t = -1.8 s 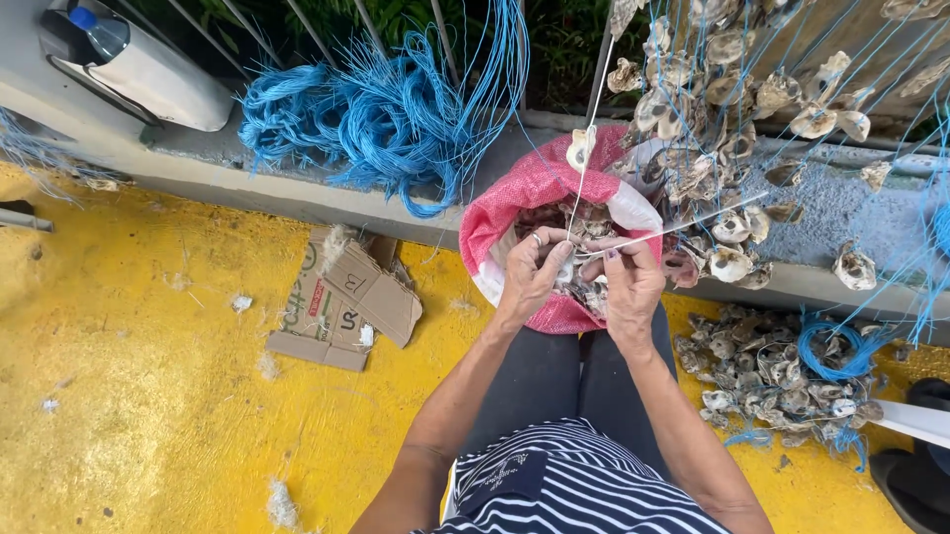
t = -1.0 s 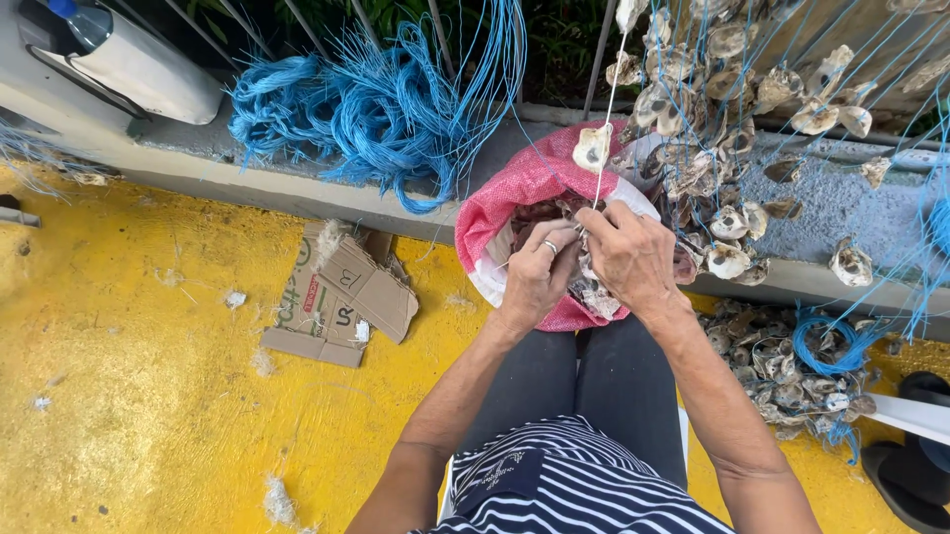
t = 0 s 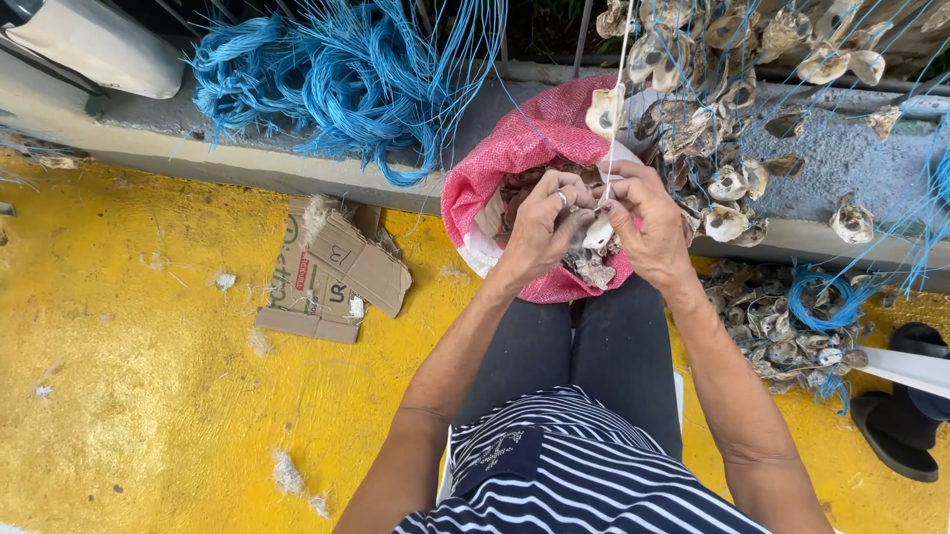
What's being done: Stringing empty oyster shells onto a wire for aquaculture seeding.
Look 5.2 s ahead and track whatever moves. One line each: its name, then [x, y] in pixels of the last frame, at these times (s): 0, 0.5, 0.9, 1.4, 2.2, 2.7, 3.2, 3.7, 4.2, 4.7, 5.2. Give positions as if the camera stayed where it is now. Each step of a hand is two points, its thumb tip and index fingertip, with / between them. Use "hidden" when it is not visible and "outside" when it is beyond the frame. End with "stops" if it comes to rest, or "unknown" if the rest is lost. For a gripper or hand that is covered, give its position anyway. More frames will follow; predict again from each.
white string with threaded oyster shells: [615, 122] [610, 128] [612, 130] [614, 130] [619, 134] [641, 142] [643, 141] [655, 139] [648, 139] [646, 137] [641, 132]
small white oyster shell: [598, 231] [592, 228] [596, 219] [602, 225] [598, 225] [631, 189] [630, 175] [642, 176] [634, 173] [632, 178] [625, 172]
white oyster shell with a dark spot: hidden hidden hidden hidden hidden [598, 228] [598, 228] [604, 229] [547, 248] [546, 254] [531, 202]
left hand: [593, 218]/[593, 207] [582, 198]/[588, 186] [588, 189]/[589, 167] [593, 203]/[606, 180] [612, 191]/[614, 180] [552, 232]/[550, 204] [541, 202]/[527, 203] [595, 244]/[577, 237] [535, 235]/[526, 238] [558, 259]/[548, 238] [538, 205]/[534, 181]
right hand: [602, 204]/[601, 198] [611, 243]/[607, 241] [599, 256]/[583, 247] [596, 265]/[580, 260] [612, 270]/[600, 268] [639, 252]/[623, 243] [640, 248]/[633, 239] [651, 251]/[643, 242] [639, 249]/[632, 240] [627, 253]/[621, 244] [624, 248]/[616, 240]

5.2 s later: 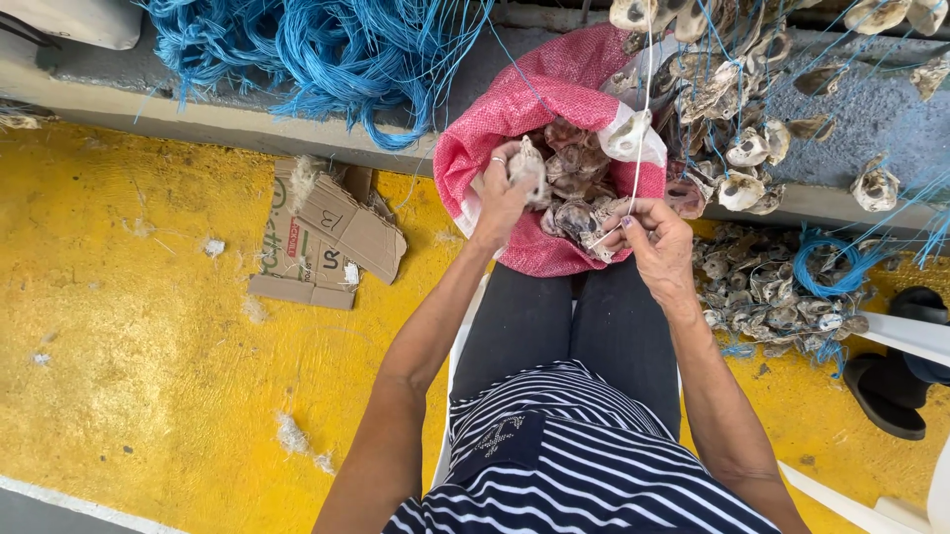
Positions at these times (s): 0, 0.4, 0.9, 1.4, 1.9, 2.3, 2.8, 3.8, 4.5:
white string with threaded oyster shells: [649, 89] [663, 91] [659, 93] [662, 93] [667, 96] [670, 98] stops
small white oyster shell: [629, 135] [649, 126] [643, 134] [648, 132] [654, 134] [657, 138] [662, 140] [662, 146] [658, 149]
white oyster shell with a dark spot: [527, 171] [560, 200] [560, 203] [561, 202] [559, 194] [569, 198] [571, 212] [554, 216] [574, 204]
left hand: [534, 172]/[529, 145] [548, 173]/[559, 169] [537, 176]/[561, 166] [544, 179]/[563, 159] [571, 190]/[550, 161] [592, 206]/[557, 164] [560, 193]/[564, 179] [548, 192]/[581, 196] [584, 208]/[558, 167]
right hand: [627, 219]/[618, 210] [633, 200]/[630, 194] [624, 212]/[621, 205] [627, 212]/[625, 204] [635, 211]/[633, 205] [644, 213]/[639, 208] [647, 216]/[647, 211] [644, 228]/[643, 221] [646, 229]/[645, 220]

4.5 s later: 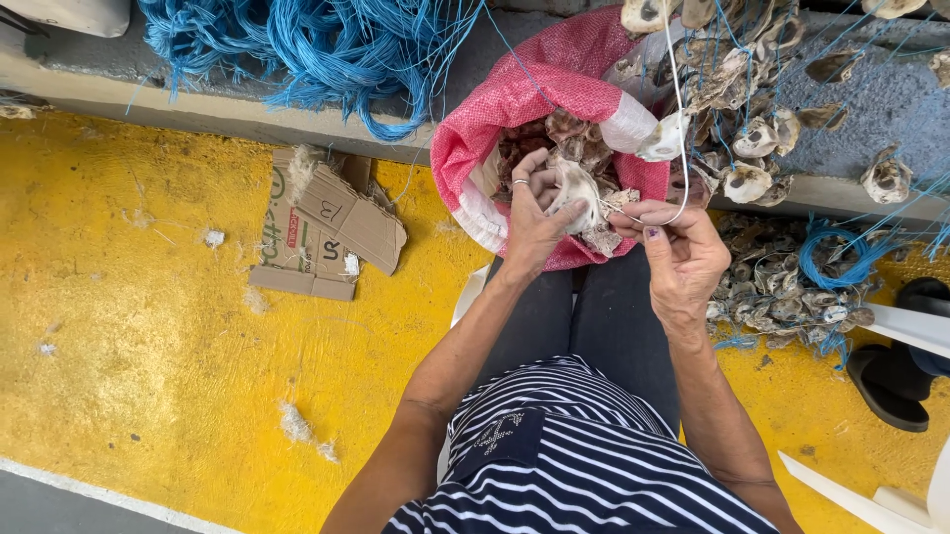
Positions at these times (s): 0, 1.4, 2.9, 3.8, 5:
white string with threaded oyster shells: [677, 89] [648, 96] [636, 103] [622, 108] [594, 125]
small white oyster shell: [663, 138] [628, 149] [612, 173] [602, 176] [571, 160]
white oyster shell with a dark spot: [576, 196] [591, 209] [589, 215] [587, 236] [549, 285]
left hand: [586, 199]/[560, 157] [568, 198]/[567, 182] [568, 204]/[565, 190] [582, 222]/[579, 205] [555, 260]/[555, 256]
right hand: [651, 221]/[649, 211] [613, 225]/[611, 214] [604, 246]/[598, 237] [600, 248]/[597, 238] [563, 252]/[559, 247]

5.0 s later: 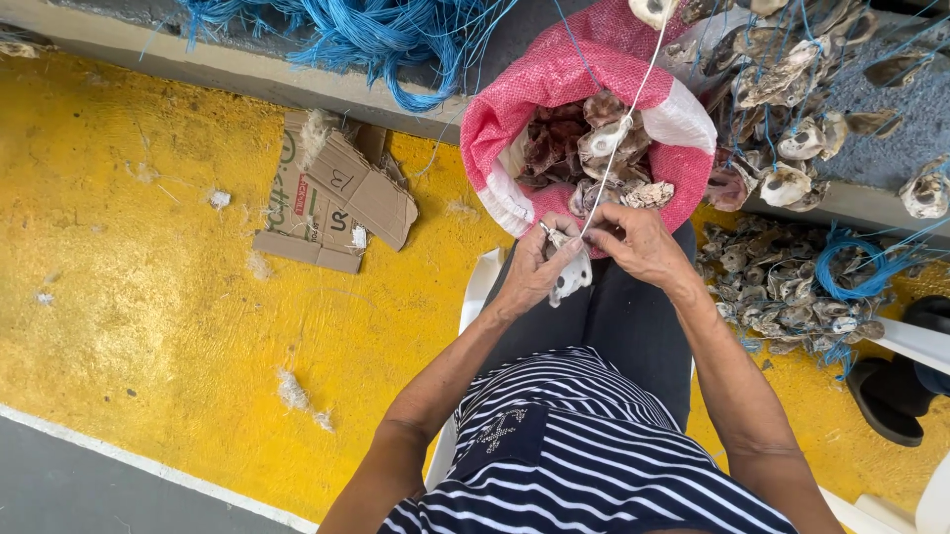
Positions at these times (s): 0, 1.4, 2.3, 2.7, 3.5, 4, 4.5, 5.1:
white string with threaded oyster shells: [632, 107] [654, 92] [668, 89] [680, 88] [688, 88] [684, 86] [693, 80] [675, 75]
small white oyster shell: [604, 142] [631, 134] [638, 141] [651, 140] [660, 134] [655, 132] [656, 161] [648, 164]
white oyster shell with a dark spot: [570, 271] [589, 257] [591, 240] [602, 221] hidden hidden hidden hidden
left hand: [578, 246]/[578, 241] [593, 227]/[595, 218] [608, 227]/[614, 193] [627, 223]/[621, 205] [617, 205]/[616, 191] [611, 199]/[607, 190] [595, 182]/[595, 171] [586, 169]/[584, 158]
right hand: [587, 238]/[583, 233] [605, 209]/[606, 201] [624, 223]/[622, 214] [637, 208]/[630, 203] [629, 200]/[628, 191] [631, 196]/[622, 189] [629, 195]/[626, 178] [633, 201]/[632, 190]

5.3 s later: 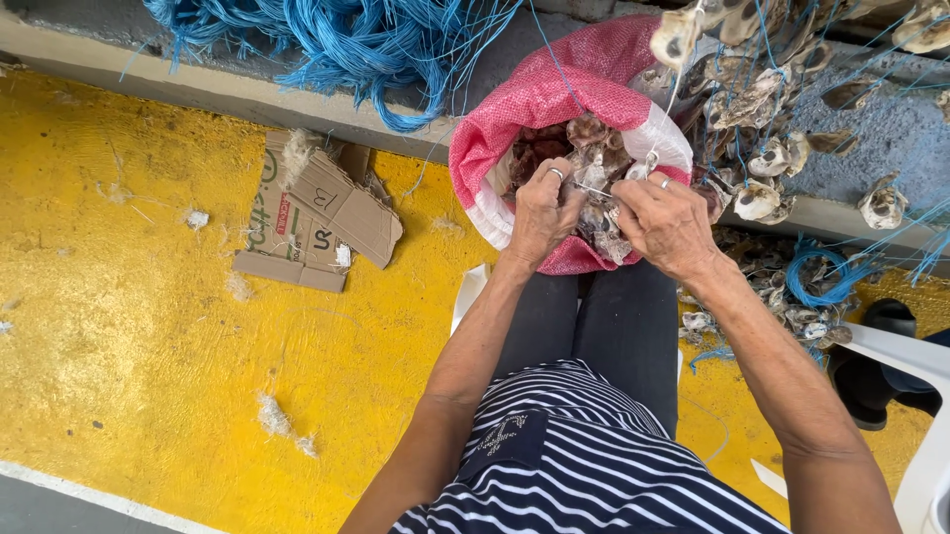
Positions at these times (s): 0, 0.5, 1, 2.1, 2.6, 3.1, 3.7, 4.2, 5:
white string with threaded oyster shells: [674, 92] [687, 93] [703, 92] [705, 98] [706, 94] [678, 91] [717, 94] [689, 94] [682, 92]
small white oyster shell: [638, 172] hidden hidden [672, 174] [671, 175] [653, 166] [685, 176] [668, 163] [655, 173]
white oyster shell with a dark spot: hidden hidden [609, 229] [624, 242] [630, 246] [642, 260] [639, 246] [632, 241] [624, 240]
left hand: [575, 185]/[571, 177] [601, 216]/[600, 204] [606, 209]/[603, 205] [622, 197]/[628, 184] [614, 209]/[612, 200] [633, 233]/[650, 220] [619, 210]/[618, 201] [635, 200]/[638, 188] [628, 201]/[632, 188]
right hand: [624, 205]/[620, 193] [626, 175]/[632, 172] [618, 210]/[619, 199] [635, 211]/[638, 199] [636, 207]/[637, 196] [640, 217]/[633, 201] [642, 210]/[644, 195] [646, 200]/[647, 195] [646, 193]/[646, 190]

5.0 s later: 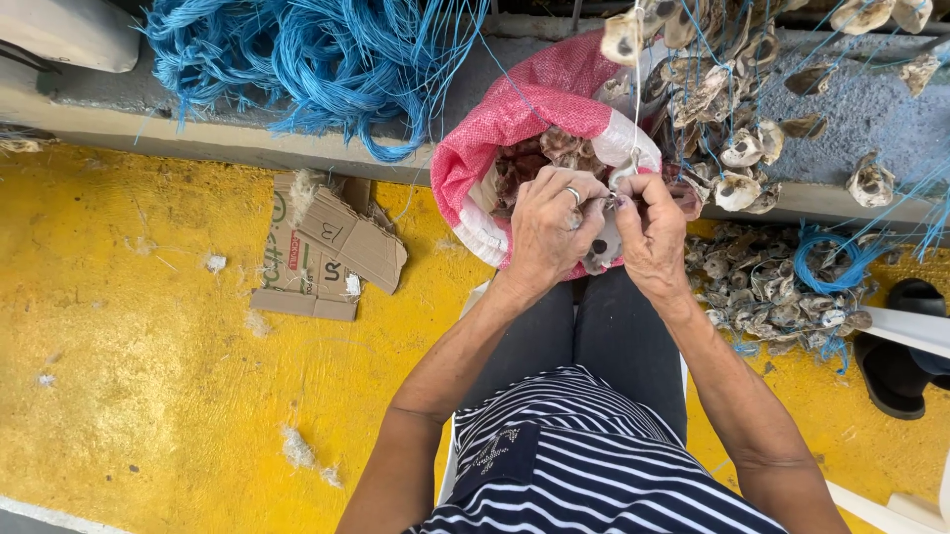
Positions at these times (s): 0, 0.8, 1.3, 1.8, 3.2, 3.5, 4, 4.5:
white string with threaded oyster shells: [638, 98] [628, 99] [631, 100] [628, 103] [635, 106] [633, 104] [617, 107] [615, 99]
small white oyster shell: [623, 177] [617, 170] [615, 171] [614, 174] [604, 189] [607, 190] [597, 194] [591, 188]
white oyster shell with a dark spot: [601, 243] [595, 239] [593, 240] [590, 246] [562, 246] [555, 261] [538, 262] [607, 297]
left hand: [599, 206]/[600, 193] [595, 198]/[592, 192] [589, 201]/[590, 189] [582, 204]/[581, 191] [565, 228]/[574, 205] [563, 234]/[573, 222] [547, 245]/[550, 232] [596, 271]/[602, 261]
right hand: [619, 196]/[620, 193] [606, 194]/[606, 188] [599, 196]/[602, 194] [591, 203]/[595, 196] [593, 229]/[588, 216] [603, 235]/[590, 212] [605, 242]/[591, 229] [605, 234]/[590, 224]

